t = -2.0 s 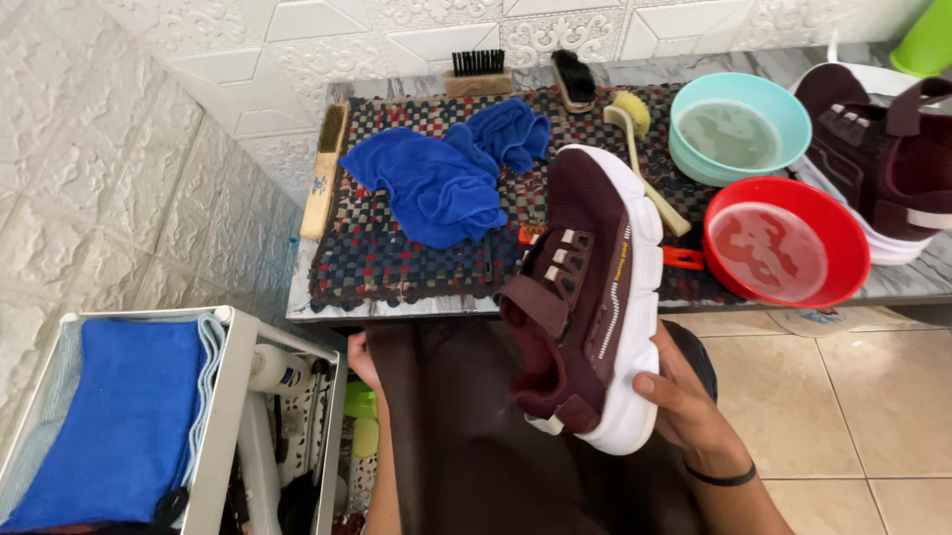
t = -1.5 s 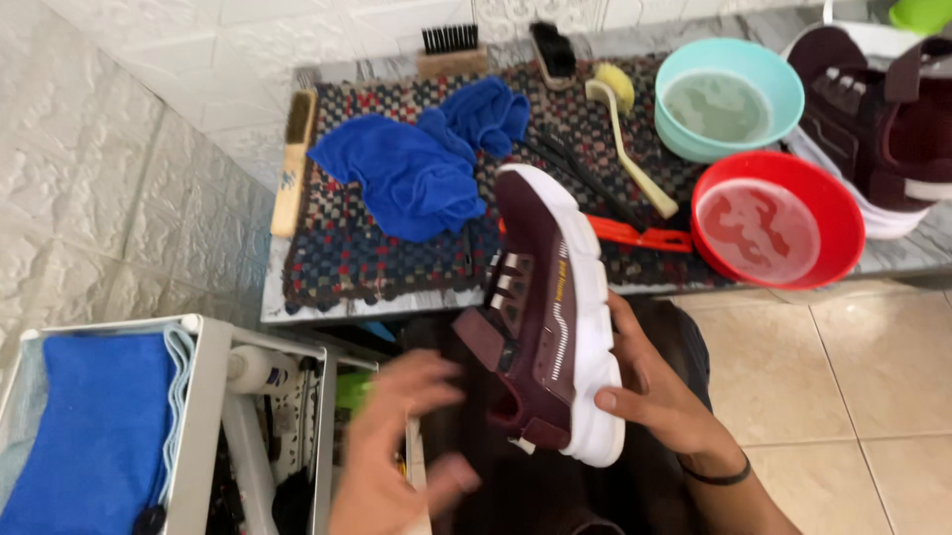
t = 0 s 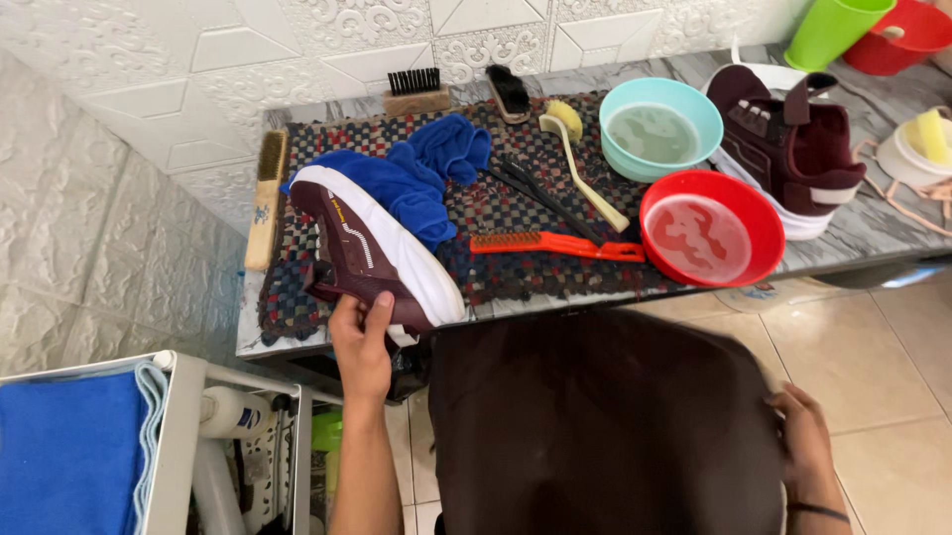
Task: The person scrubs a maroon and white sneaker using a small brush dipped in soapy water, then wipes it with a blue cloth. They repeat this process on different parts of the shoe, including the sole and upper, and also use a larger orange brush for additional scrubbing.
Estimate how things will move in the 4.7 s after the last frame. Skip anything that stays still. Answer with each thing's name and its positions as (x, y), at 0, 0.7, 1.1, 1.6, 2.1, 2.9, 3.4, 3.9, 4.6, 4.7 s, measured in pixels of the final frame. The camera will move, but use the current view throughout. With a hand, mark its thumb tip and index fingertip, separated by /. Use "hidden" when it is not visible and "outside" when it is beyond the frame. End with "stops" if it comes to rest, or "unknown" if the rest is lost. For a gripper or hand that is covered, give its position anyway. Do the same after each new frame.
maroon sneaker with white sole: (375, 253) (377, 248) (374, 258) (342, 315) (382, 330) (398, 336) (415, 348) (426, 359) stops
small black brush: (553, 201) (533, 191) (607, 168) (708, 136) (740, 233) (730, 230) (789, 206) (666, 280) (552, 265) (603, 258)
left hand: (383, 302)/(388, 300) (411, 320)/(405, 305) (376, 327)/(384, 297) (343, 371)/(319, 298) (463, 364)/(473, 334) (482, 355)/(487, 322) (504, 357)/(491, 324) (513, 361)/(517, 336) (518, 344)/(509, 313) (517, 345)/(505, 318)
right hand: (772, 404)/(774, 403) (557, 207)/(563, 198) (608, 156)/(610, 143) (713, 155)/(710, 144) (761, 248)/(756, 233) (759, 250)/(748, 234) (802, 242)/(771, 220) (676, 289)/(672, 281) (544, 267)/(547, 275) (574, 250)/(579, 265)

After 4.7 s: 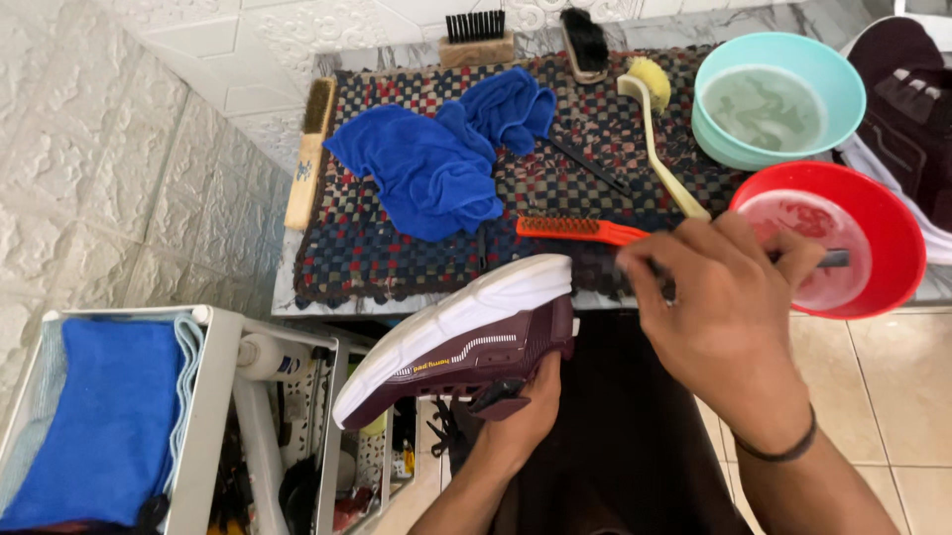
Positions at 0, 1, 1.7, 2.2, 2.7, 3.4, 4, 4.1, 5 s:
maroon sneaker with white sole: (461, 342) (465, 341) (446, 344) (426, 339) (465, 326) (473, 332) (469, 333) (464, 335) (473, 328)
small black brush: (669, 279) (638, 264) (864, 137) (839, 230) (809, 290) (614, 252) (588, 262) (558, 279) (682, 257)
left hand: (555, 349)/(546, 313) (549, 359)/(554, 322) (512, 373)/(529, 336) (497, 387)/(507, 392) (528, 333)/(526, 309) (562, 333)/(557, 297) (570, 339)/(569, 298) (568, 339)/(563, 296) (556, 353)/(571, 311)
right hand: (634, 262)/(639, 280) (593, 259)/(594, 266) (877, 165)/(861, 139) (862, 253)/(845, 230) (853, 312)/(821, 280) (587, 259)/(588, 270) (568, 276)/(561, 279) (549, 298)/(539, 298) (652, 269)/(636, 275)

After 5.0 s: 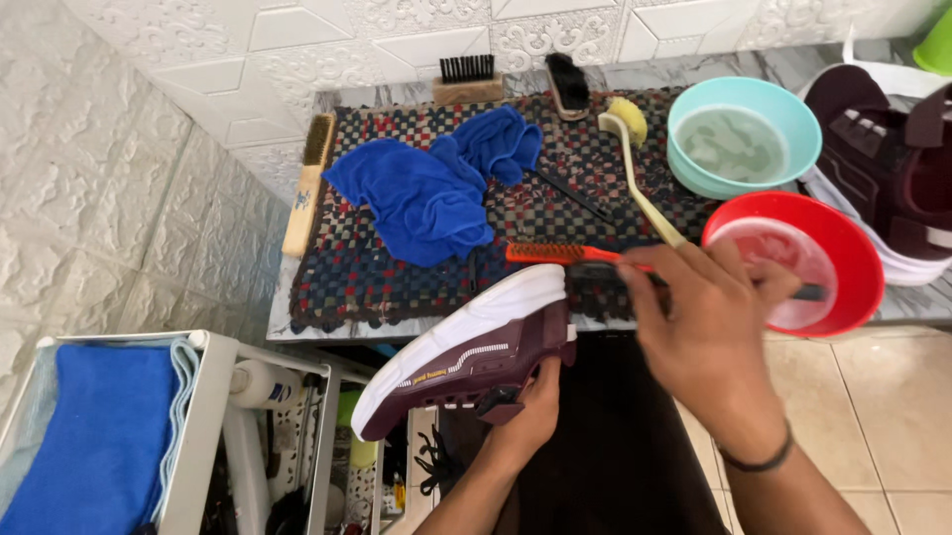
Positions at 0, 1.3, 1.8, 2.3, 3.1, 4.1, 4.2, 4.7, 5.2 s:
maroon sneaker with white sole: (467, 352) (463, 359) (446, 355) (454, 364) (452, 370) (464, 365) (451, 358) (460, 366) (467, 362)
small black brush: (662, 279) (832, 229) (817, 276) (792, 274) (650, 295) (599, 311) (654, 283) (761, 199) (797, 159)
left hand: (548, 376)/(561, 334) (561, 366)/(546, 337) (513, 380)/(530, 394) (501, 393)/(487, 347) (521, 393)/(509, 354) (520, 384)/(526, 358) (508, 380)/(519, 375) (475, 395)/(477, 344) (500, 410)/(498, 434)
right hand: (634, 291)/(620, 297) (854, 250)/(825, 227) (859, 299)/(823, 264) (809, 289)/(796, 274) (632, 304)/(618, 296) (606, 317)/(585, 312) (636, 301)/(612, 293) (787, 226)/(750, 202) (821, 190)/(797, 164)

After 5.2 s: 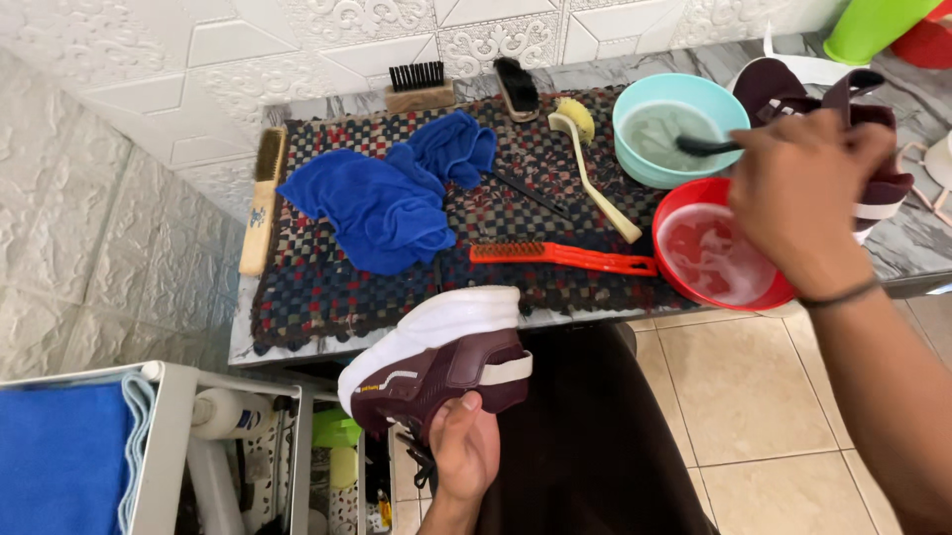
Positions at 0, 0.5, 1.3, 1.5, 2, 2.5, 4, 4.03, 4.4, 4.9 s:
maroon sneaker with white sole: (439, 361) (438, 357) (457, 363) (460, 361) (448, 362) (436, 360) (454, 373) (456, 373) (460, 387) (407, 317)
small black brush: (736, 146) (774, 248) (691, 308) (598, 322) (605, 312) (574, 319) (732, 131) (728, 130) (734, 185) (759, 250)
left hand: (475, 406)/(474, 430) (490, 386)/(489, 414) (503, 387)/(515, 365) (516, 385)/(537, 390) (472, 392)/(461, 370) (446, 390)/(441, 341) (454, 415)/(452, 353) (452, 413)/(447, 352) (442, 412)/(454, 363) (471, 334)/(468, 319)
right hand: (759, 173)/(737, 150) (793, 265)/(778, 260) (717, 335)/(699, 312) (618, 341)/(600, 326) (611, 333)/(590, 321) (584, 333)/(558, 322) (751, 151)/(737, 141) (747, 152)/(733, 142) (750, 201)/(737, 194) (772, 280)/(761, 259)

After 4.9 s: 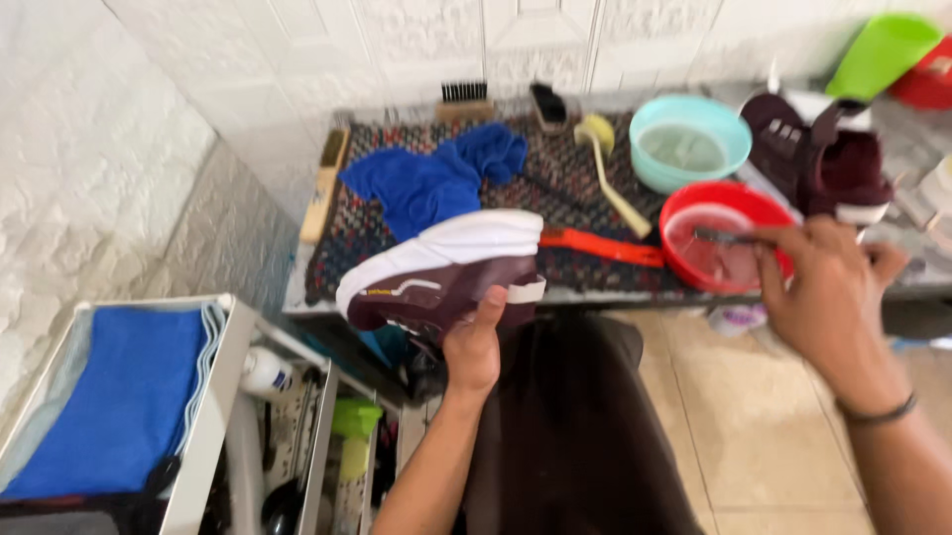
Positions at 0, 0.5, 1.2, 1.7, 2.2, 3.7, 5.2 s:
maroon sneaker with white sole: (443, 275) (443, 250) (445, 269) (434, 261) (457, 236) (463, 233) (455, 215)
small black brush: (756, 238) (764, 231) (603, 238) (587, 226) (753, 167) (709, 225) (590, 173)
left hand: (498, 291)/(495, 285) (494, 262)/(477, 242) (499, 284)/(466, 253) (474, 283)/(435, 251) (441, 263)/(433, 211) (503, 262)/(482, 235) (488, 240)/(471, 215)
right hand: (767, 263)/(757, 246) (763, 261)/(756, 237) (588, 245)/(585, 249) (568, 233)/(564, 236) (765, 196)/(750, 171) (703, 230)/(695, 222) (566, 194)/(569, 189)

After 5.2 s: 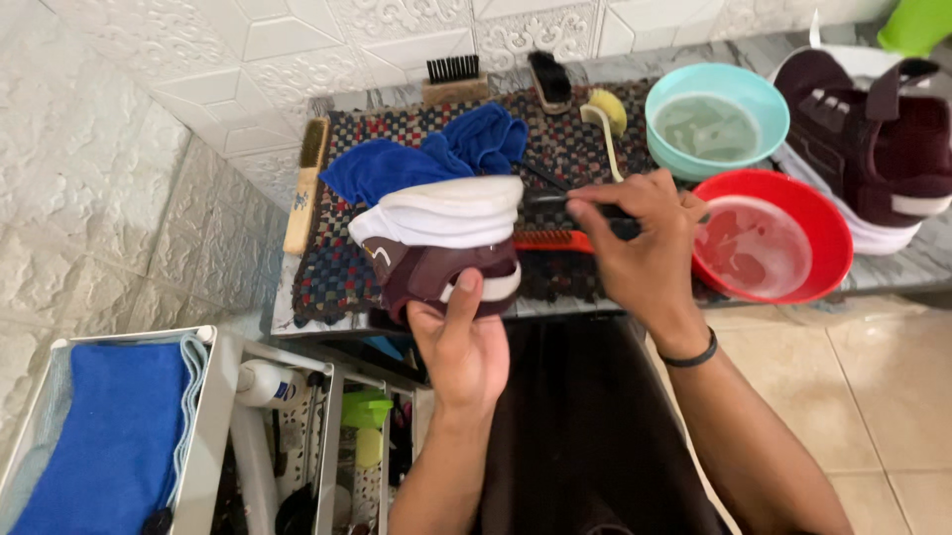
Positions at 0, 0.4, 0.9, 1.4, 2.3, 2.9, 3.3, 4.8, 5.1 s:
maroon sneaker with white sole: (440, 248) (420, 266) (329, 336) (306, 310) (349, 294) (361, 343) (352, 356) (375, 268) (394, 260)
small black brush: (598, 204) (628, 202) (541, 174) (538, 189) stops
crumpled blue cloth: (390, 168) (390, 168) (390, 168) (338, 173) (455, 240) (361, 262) (348, 258) (383, 169) (383, 169)
left hand: (481, 275)/(460, 247) (462, 305)/(413, 251) (417, 350)/(344, 322) (389, 312)/(372, 307) (479, 314)/(468, 297) (501, 314)/(476, 278) (480, 321)/(467, 298) (421, 308)/(356, 260) (444, 299)/(385, 254)
right hand: (570, 217)/(574, 211) (607, 207)/(602, 198) (545, 196)/(534, 166) (415, 162)/(427, 146) (482, 223)/(487, 202) (375, 264)/(367, 238) (367, 267)/(353, 242) (588, 233)/(582, 218) (595, 264)/(587, 240)

